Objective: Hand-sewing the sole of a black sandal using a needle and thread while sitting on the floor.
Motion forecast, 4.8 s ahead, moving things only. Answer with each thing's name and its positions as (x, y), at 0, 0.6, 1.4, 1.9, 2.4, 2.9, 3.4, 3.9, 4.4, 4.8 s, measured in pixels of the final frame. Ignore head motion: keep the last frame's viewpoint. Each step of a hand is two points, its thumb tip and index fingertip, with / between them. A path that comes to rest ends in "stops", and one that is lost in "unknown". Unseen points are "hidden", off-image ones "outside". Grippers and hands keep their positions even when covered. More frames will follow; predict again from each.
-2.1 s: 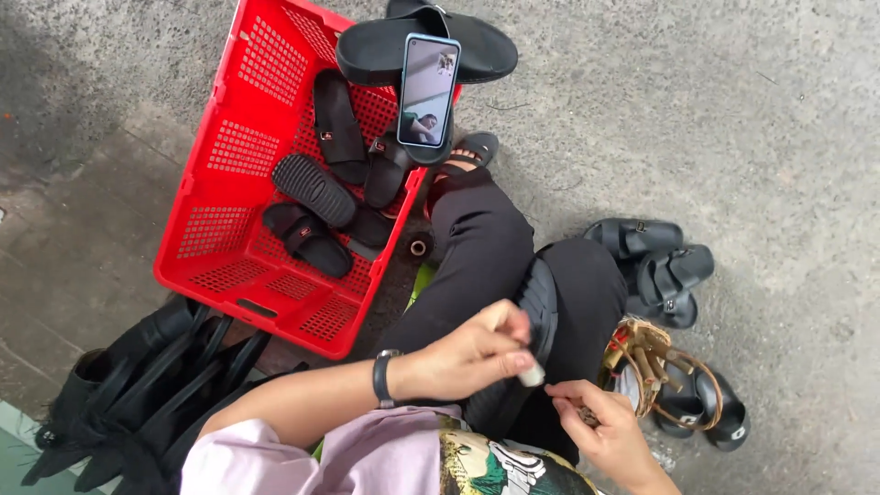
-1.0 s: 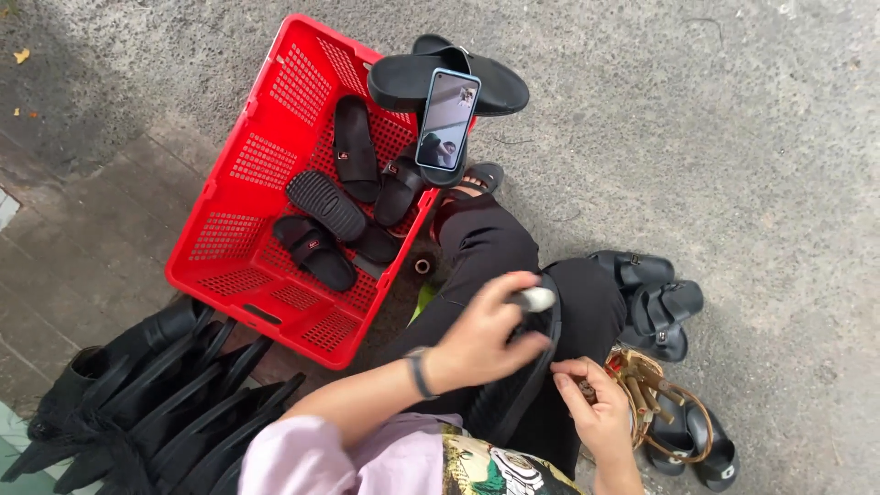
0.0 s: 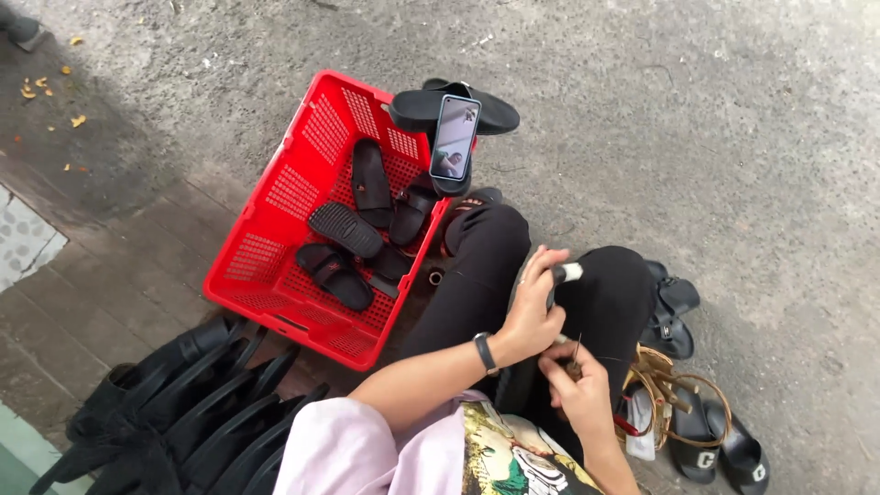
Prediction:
black sandal with ridged sole: (528, 337) (527, 342) (520, 332) (526, 308) (522, 305) (529, 310) (523, 300) (531, 296) (535, 292) (533, 299)
wooden-handled sewing awl: (572, 368) (568, 388) (710, 391) (603, 366) (592, 345) (588, 334) (568, 314) (572, 312) (561, 310) (560, 301)
left hand: (549, 307)/(572, 271) (542, 320)/(571, 306) (556, 304)/(558, 283) (565, 350)/(568, 341) (566, 358)/(582, 346) (511, 326)/(511, 293) (538, 314)/(541, 254) (539, 306)/(538, 257) (532, 294)/(507, 281) (521, 286)/(522, 278)
right hand: (546, 364)/(546, 363) (541, 391)/(544, 388) (696, 378)/(702, 372) (569, 360)/(567, 342) (562, 335)/(561, 320) (576, 349)/(574, 317) (567, 323)/(544, 296) (579, 323)/(554, 290) (547, 316)/(557, 300) (545, 310)/(549, 288)

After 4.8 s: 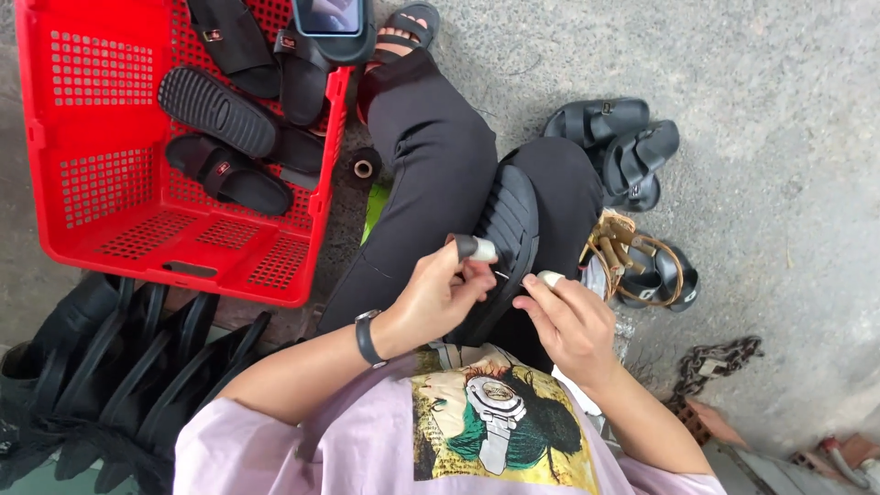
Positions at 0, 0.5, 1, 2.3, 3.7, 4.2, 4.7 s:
black sandal with ridged sole: (503, 250) (501, 254) (498, 262) (496, 269) (501, 259) (490, 270) (515, 271)
wooden-handled sewing awl: (539, 289) (550, 327) (566, 317) (550, 300) (549, 304) (552, 326) (555, 327)
thin black thread: (401, 263) (414, 268) hidden (415, 239) (421, 266) (474, 262) (523, 259)
left hand: (488, 276)/(490, 264) (517, 308)/(495, 319) (506, 314)/(471, 284) (506, 306)/(499, 258) (514, 331)/(496, 320) (495, 316)/(459, 298) (507, 138)/(504, 213)
right hand: (521, 296)/(526, 276) (558, 332)/(533, 311) (546, 334)/(552, 279) (553, 309)/(518, 279) (550, 312)/(533, 295) (533, 327)/(520, 318) (535, 307)/(521, 304)

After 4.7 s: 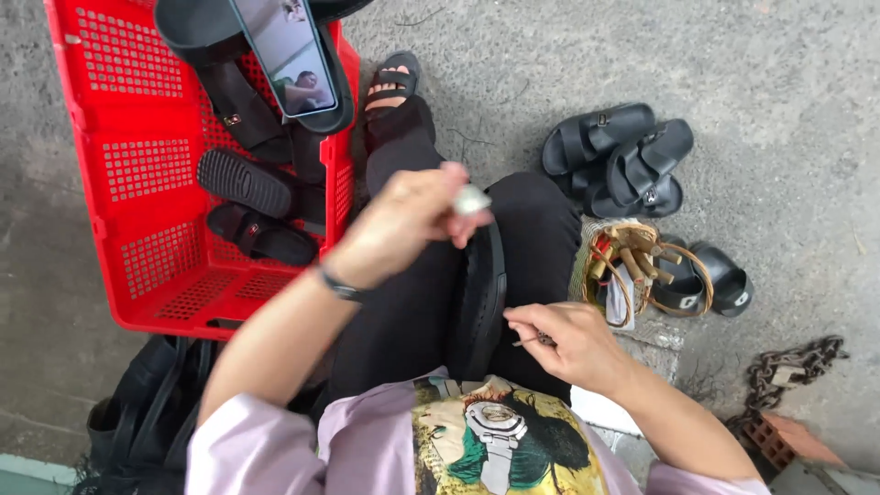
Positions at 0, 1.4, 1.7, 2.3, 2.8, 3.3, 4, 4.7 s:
wooden-handled sewing awl: (542, 338) (524, 307) (527, 305) (596, 343) (553, 343) (533, 306) (525, 301) (520, 297)
thin black thread: (492, 275) (374, 287) (381, 284) (395, 281) (421, 273) (445, 266) hidden hidden
left hand: (452, 164)/(463, 233) (462, 328)/(477, 307) (471, 324)/(468, 293) (477, 358)/(464, 345) (476, 309)/(466, 327) (399, 193)/(382, 218) (484, 318)/(467, 269) (473, 321)/(471, 286)
right hand: (519, 319)/(506, 318) (513, 314)/(511, 287) (526, 314)/(504, 292) (585, 358)/(580, 341) (529, 333)/(516, 335) (534, 314)/(507, 291) (533, 309)/(497, 284) (514, 310)/(501, 286)

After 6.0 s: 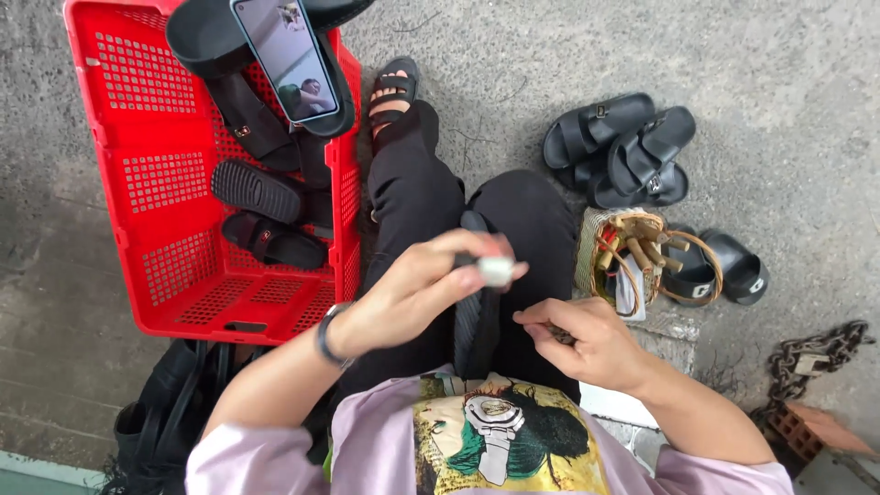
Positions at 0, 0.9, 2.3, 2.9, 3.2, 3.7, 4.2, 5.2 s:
wooden-handled sewing awl: (558, 333) (525, 293) (516, 292) (560, 290) (526, 298) (534, 323) (534, 305) (505, 281)
thin black thread: hidden (381, 263) hidden (385, 290) (387, 280) (432, 264) (478, 248) hidden
left hand: (478, 275)/(505, 287) (476, 317)/(458, 267) (495, 321)/(475, 276) (498, 306)/(474, 287) (486, 321)/(471, 330) (483, 322)/(442, 297) (445, 128)/(470, 170) (476, 314)/(458, 276)
right hand: (534, 321)/(522, 324) (534, 298)/(486, 281) (527, 303)/(497, 282) (570, 298)/(526, 277) (532, 310)/(510, 294) (520, 319)/(503, 301) (505, 295)/(492, 299) (517, 292)/(484, 275)

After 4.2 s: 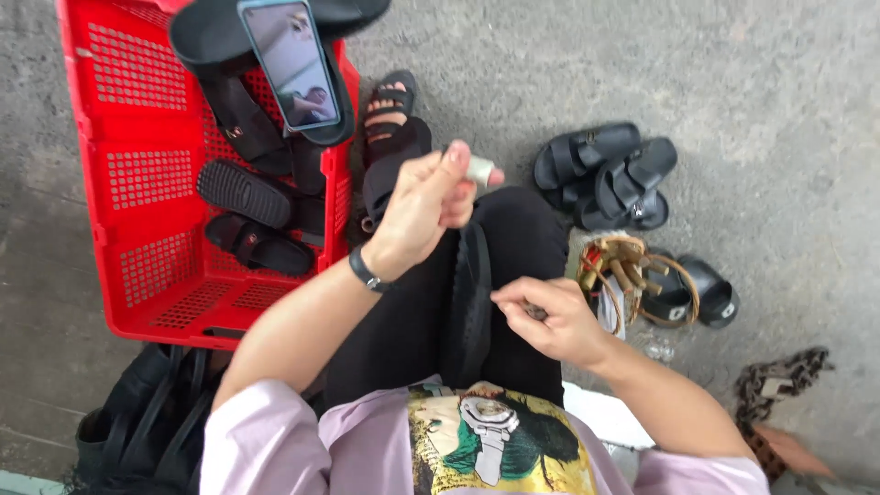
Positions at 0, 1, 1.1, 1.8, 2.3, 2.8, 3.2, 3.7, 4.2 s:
black sandal with ridged sole: (467, 305) (463, 305) (462, 305) (465, 301) (467, 287) (472, 285) (477, 295) (469, 303) (469, 303)
wooden-handled sewing awl: (533, 311) (505, 288) (505, 287) (523, 286) (526, 301) (525, 292) (550, 301) (548, 322) (529, 291)
thin black thread: (481, 254) hidden hidden hidden (387, 276) (395, 274) (396, 283) (420, 265) (443, 248)
left hand: (455, 136)/(476, 178) (477, 319)/(460, 282) (479, 320)/(453, 287) (468, 305)/(459, 289) (489, 320)/(472, 328) (491, 313)/(472, 315) (493, 323)/(472, 326) (473, 256)/(440, 290) (407, 168)/(383, 161)
right hand: (505, 301)/(493, 304) (516, 298)/(484, 281) (518, 300)/(488, 279) (535, 296)/(492, 280) (534, 310)/(512, 298) (531, 297)/(518, 287) (535, 323)/(522, 269) (520, 311)/(507, 312) (529, 301)/(501, 277)

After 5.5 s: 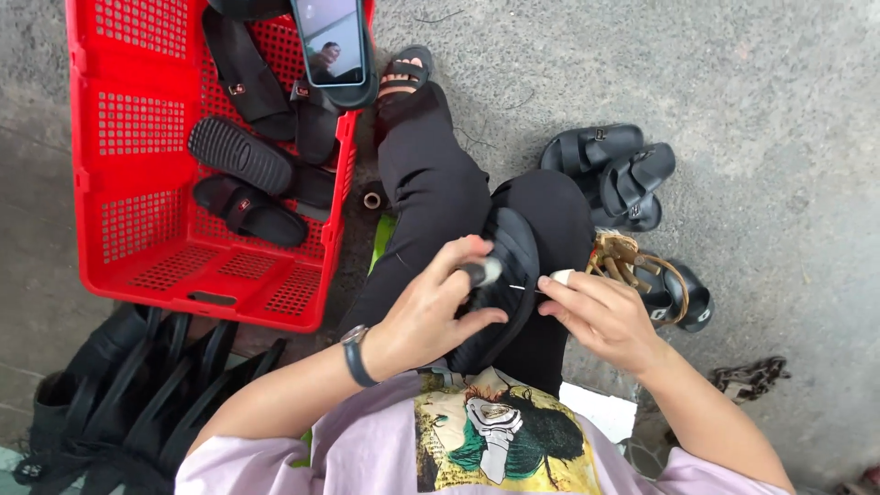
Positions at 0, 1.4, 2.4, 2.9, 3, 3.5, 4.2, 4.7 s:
black sandal with ridged sole: (503, 289) (493, 292) (494, 298) (485, 301) (487, 301) (488, 291) (483, 288) (488, 296)
wooden-handled sewing awl: (553, 290) (540, 296) (536, 297) (537, 299) (538, 295) (538, 287) (596, 311) (551, 306)
thin black thread: (406, 264) (388, 280) hidden hidden hidden (344, 263) (392, 295) hidden
left hand: (507, 313)/(461, 301) (491, 312)/(491, 283) (523, 330)/(501, 257) (443, 266)/(458, 222) (467, 317)/(492, 273) (473, 312)/(486, 302) (505, 327)/(506, 293) (490, 313)/(473, 305)
right hand: (549, 305)/(538, 277) (529, 305)/(522, 287) (540, 306)/(529, 294) (538, 307)/(528, 296) (533, 307)/(529, 294) (534, 303)/(531, 283) (610, 334)/(577, 296) (537, 299)/(528, 277)

